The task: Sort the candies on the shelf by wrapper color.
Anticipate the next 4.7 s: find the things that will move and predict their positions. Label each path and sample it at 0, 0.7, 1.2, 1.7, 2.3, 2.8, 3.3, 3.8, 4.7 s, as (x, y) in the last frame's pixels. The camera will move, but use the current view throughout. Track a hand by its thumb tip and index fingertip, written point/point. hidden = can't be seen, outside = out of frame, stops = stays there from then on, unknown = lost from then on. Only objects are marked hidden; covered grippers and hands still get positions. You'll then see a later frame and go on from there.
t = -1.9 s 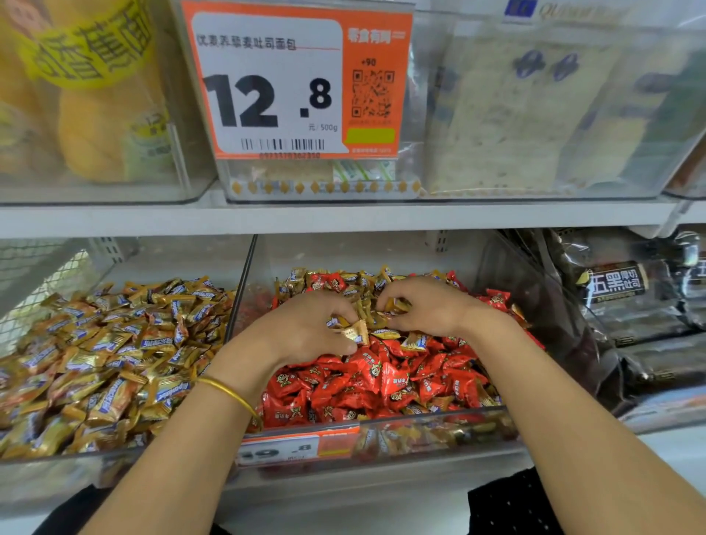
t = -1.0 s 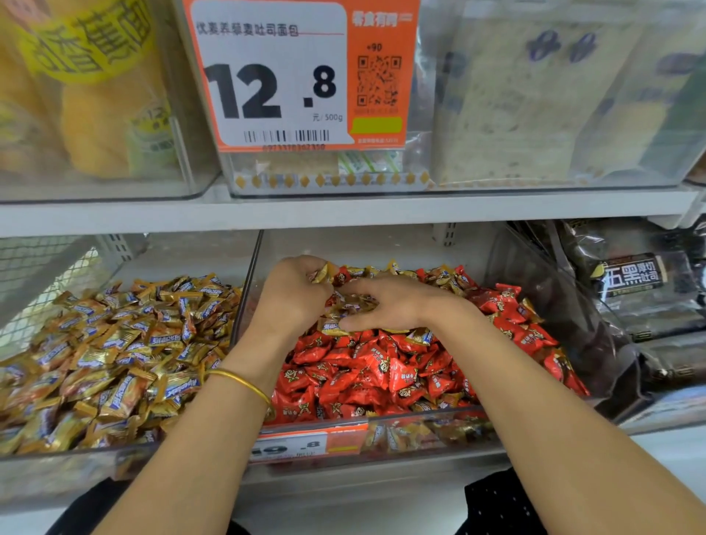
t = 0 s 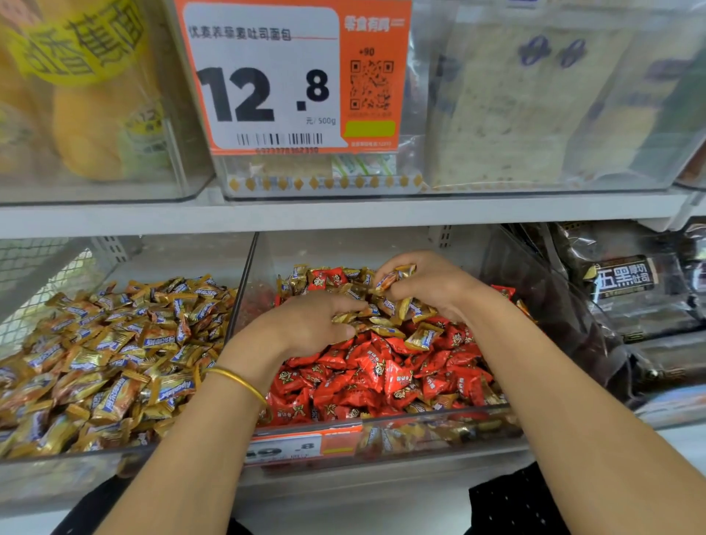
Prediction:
handful of gold-wrapped candies: (346, 317) (336, 303) (289, 282) hidden hidden hidden hidden hidden hidden
handful of gold-wrapped candies: (397, 281) (412, 292) (385, 286) hidden hidden hidden hidden hidden hidden
handful of gold-wrapped candies: hidden hidden hidden hidden hidden hidden (382, 295) (376, 312) (433, 278)
left hand: (357, 328)/(370, 298) (340, 310)/(347, 308) (302, 275)/(301, 265) outside/(81, 250) (277, 278)/(293, 263) (350, 313)/(347, 307) (370, 321)/(364, 306) (356, 314)/(362, 300) (355, 322)/(355, 317)
right hand: (389, 296)/(372, 281) (391, 288)/(389, 265) (364, 283)/(363, 254) (105, 272)/(156, 256) (384, 270)/(365, 251) (363, 310)/(359, 297) (390, 287)/(382, 282) (367, 333)/(356, 313) (428, 238)/(418, 259)

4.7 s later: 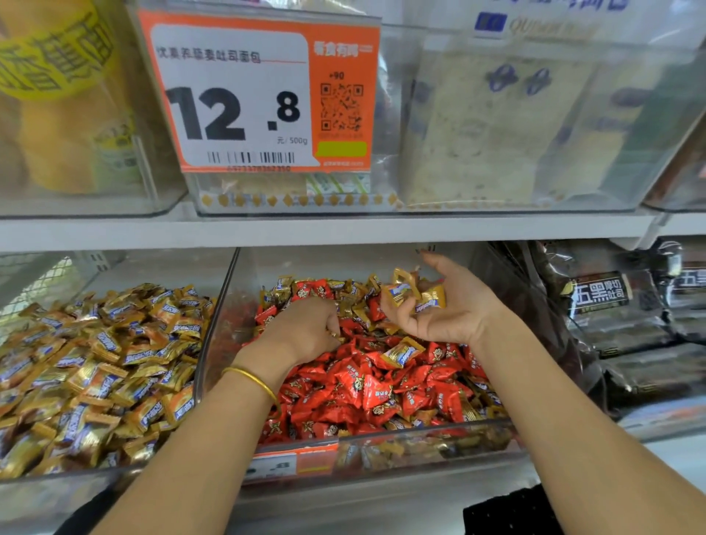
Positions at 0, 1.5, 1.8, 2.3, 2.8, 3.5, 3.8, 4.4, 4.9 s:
handful of gold-wrapped candies: hidden (360, 290) (383, 320) (375, 296) (389, 322) (340, 270) (288, 271) (50, 337) hidden
handful of gold-wrapped candies: (415, 292) (415, 317) (429, 294) (417, 296) (406, 316) (404, 267) (384, 280) (155, 304) (161, 303)
left hand: (338, 335)/(338, 330) (372, 302)/(383, 282) (383, 332)/(397, 316) (394, 304)/(387, 296) (400, 324)/(402, 310) (356, 268)/(355, 259) (308, 272)/(305, 263) (67, 301)/(58, 313) outside/(49, 284)
right hand: (410, 252)/(400, 273) (407, 323)/(403, 309) (420, 294)/(425, 292) (407, 304)/(402, 303) (414, 319)/(391, 309) (390, 274)/(392, 262) (368, 282)/(370, 267) (97, 303)/(108, 284) (105, 288)/(118, 293)

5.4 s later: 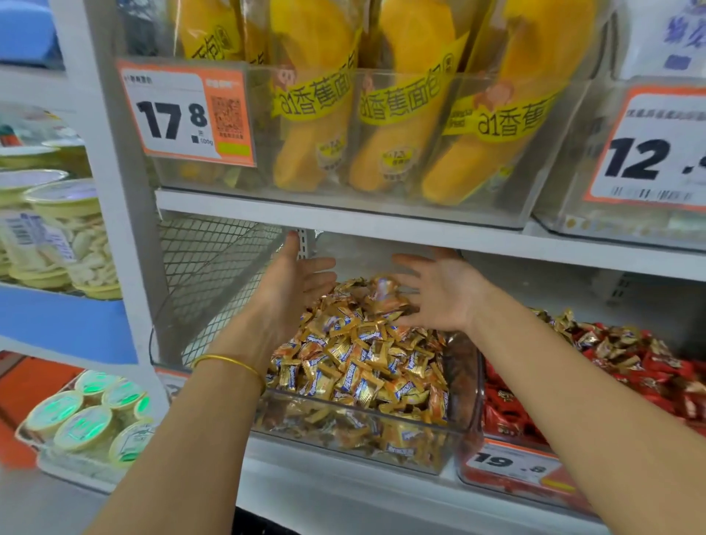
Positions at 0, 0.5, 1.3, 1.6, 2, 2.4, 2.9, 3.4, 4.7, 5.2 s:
handful of red-wrapped candies: hidden hidden (582, 346) (687, 406) (665, 401) (658, 376) (649, 385) (649, 385) hidden hidden
handful of gold-wrapped candies: hidden hidden hidden hidden hidden hidden (593, 349) (598, 345) (600, 338) (604, 329)
handful of gold-wrapped candies: hidden hidden hidden hidden hidden hidden hidden hidden (645, 356) (692, 343)
left hand: (296, 231)/(342, 263) (434, 279)/(460, 262) (541, 315)/(562, 301) (648, 420)/(660, 376) (657, 451)/(668, 357) (631, 371)/(614, 342) (587, 353)/(605, 324) (599, 353)/(615, 351) (606, 330)/(605, 322) (613, 329)/(609, 318)
right hand: (420, 253)/(389, 260) (520, 302)/(496, 280) (608, 363)/(587, 347) outside/(704, 367) (695, 443)/(653, 367) outside/(669, 335) (693, 388)/(659, 363) outside/(689, 330) (659, 361)/(627, 336) (695, 343)/(691, 336)

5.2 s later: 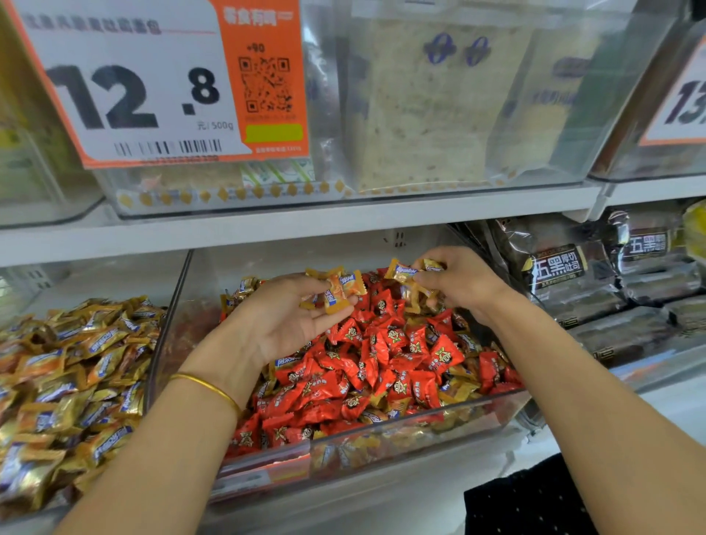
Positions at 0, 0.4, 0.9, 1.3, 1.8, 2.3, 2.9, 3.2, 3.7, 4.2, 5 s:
handful of gold-wrapped candies: (334, 289) (323, 298) (337, 304) (371, 322) (414, 321) (356, 299) (350, 318) (349, 322) (337, 286) (287, 281) hidden
handful of gold-wrapped candies: (415, 276) (442, 279) (436, 268) (418, 278) (466, 269) (436, 272) (412, 303) (416, 300) (423, 280) (385, 283) hidden
left hand: (337, 287)/(340, 275) (336, 273)/(336, 280) (369, 315)/(376, 303) (384, 330)/(390, 315) (430, 339)/(423, 311) (371, 303)/(357, 300) (366, 323)/(384, 316) (360, 329)/(365, 319) (342, 275)/(339, 270) (296, 266)/(287, 275) outside
right hand: (417, 275)/(412, 270) (435, 270)/(427, 272) (430, 275)/(426, 271) (405, 282)/(410, 288) (459, 243)/(442, 238) (428, 297)/(419, 296) (409, 321)/(397, 325) (406, 292)/(403, 296) (410, 268)/(412, 261) (369, 273)/(366, 265) (60, 302)/(80, 281)

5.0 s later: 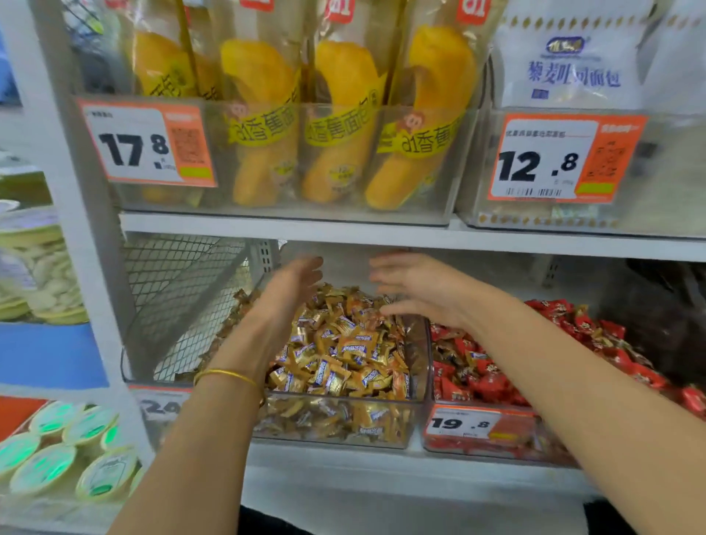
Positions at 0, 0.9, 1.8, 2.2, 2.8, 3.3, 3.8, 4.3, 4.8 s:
handful of gold-wrapped candies: hidden hidden (539, 345) (541, 326) (534, 320) (529, 316) hidden hidden hidden
handful of gold-wrapped candies: hidden hidden (599, 341) (604, 323) (609, 320) (625, 324) (644, 329) (665, 335) (671, 373)
left hand: (316, 253)/(329, 255) (548, 355)/(550, 336) (529, 339)/(545, 340) (546, 329)/(554, 326) (540, 338)/(553, 334) (533, 314)/(543, 303) (540, 303)/(547, 299) (622, 354)/(640, 359) (567, 355)/(578, 330)
right hand: (375, 275)/(369, 265) (569, 357)/(560, 342) (586, 347)/(579, 330) (602, 319)/(596, 308) (612, 327)/(600, 304) (585, 324)/(576, 320) (573, 321)/(583, 325) (631, 304)/(620, 314) (658, 393)/(624, 367)

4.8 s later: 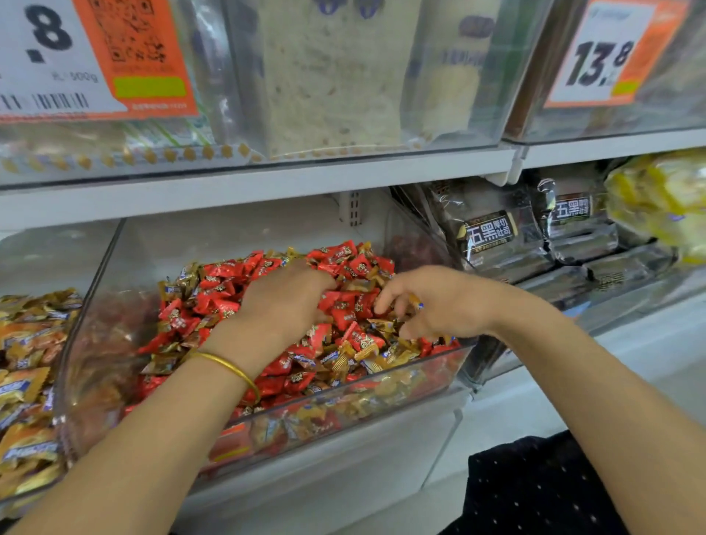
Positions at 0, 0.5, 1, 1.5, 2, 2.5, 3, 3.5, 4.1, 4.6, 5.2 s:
handful of gold-wrapped candies: hidden hidden (345, 327) (353, 350) (329, 305) (332, 299) (333, 292) (277, 288) hidden hidden hidden
handful of gold-wrapped candies: (408, 307) (387, 329) (389, 282) (390, 324) (383, 298) (392, 323) (380, 319) (352, 291) outside hidden hidden
left hand: (328, 311)/(341, 278) (357, 349)/(360, 324) (369, 342)/(358, 324) (365, 362)/(365, 320) (340, 306)/(341, 304) (335, 294)/(334, 288) (333, 288)/(333, 284) (274, 290)/(278, 280) outside (151, 297)/(179, 275) (345, 357)/(354, 328)
right hand: (398, 332)/(372, 311) (382, 359)/(360, 321) (382, 298)/(370, 279) (389, 348)/(373, 327) (376, 323)/(365, 299) (393, 350)/(377, 331) (364, 349)/(358, 327) (334, 300)/(344, 297) outside (267, 283)/(239, 285) (369, 344)/(364, 325)

